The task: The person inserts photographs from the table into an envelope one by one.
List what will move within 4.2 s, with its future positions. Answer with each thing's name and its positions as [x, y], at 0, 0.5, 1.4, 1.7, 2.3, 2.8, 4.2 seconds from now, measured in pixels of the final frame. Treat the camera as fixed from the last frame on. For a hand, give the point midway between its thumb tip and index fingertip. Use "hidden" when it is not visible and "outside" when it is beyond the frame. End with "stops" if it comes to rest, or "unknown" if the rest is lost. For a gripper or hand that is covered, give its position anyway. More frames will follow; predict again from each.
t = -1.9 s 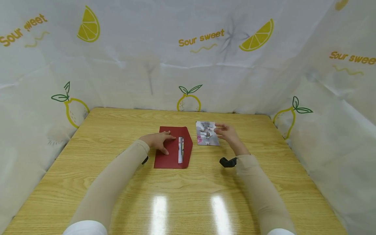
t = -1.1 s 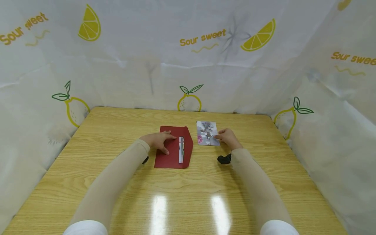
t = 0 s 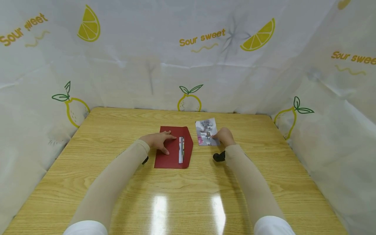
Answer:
printed photograph: [207, 133] [208, 133] [205, 129] [202, 134] [197, 144] stops
right hand: [219, 138] [221, 133] [219, 132] [216, 138] [210, 148] [209, 149] [207, 148]

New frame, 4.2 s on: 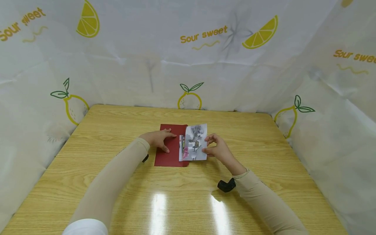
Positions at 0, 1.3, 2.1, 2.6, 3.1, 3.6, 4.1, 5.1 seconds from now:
printed photograph: [195, 143] [192, 145] [192, 146] [190, 146] [188, 146] [188, 145] [187, 145] [185, 144]
right hand: [208, 146] [205, 147] [205, 148] [202, 147] [198, 147] [201, 145] [197, 143] [193, 142]

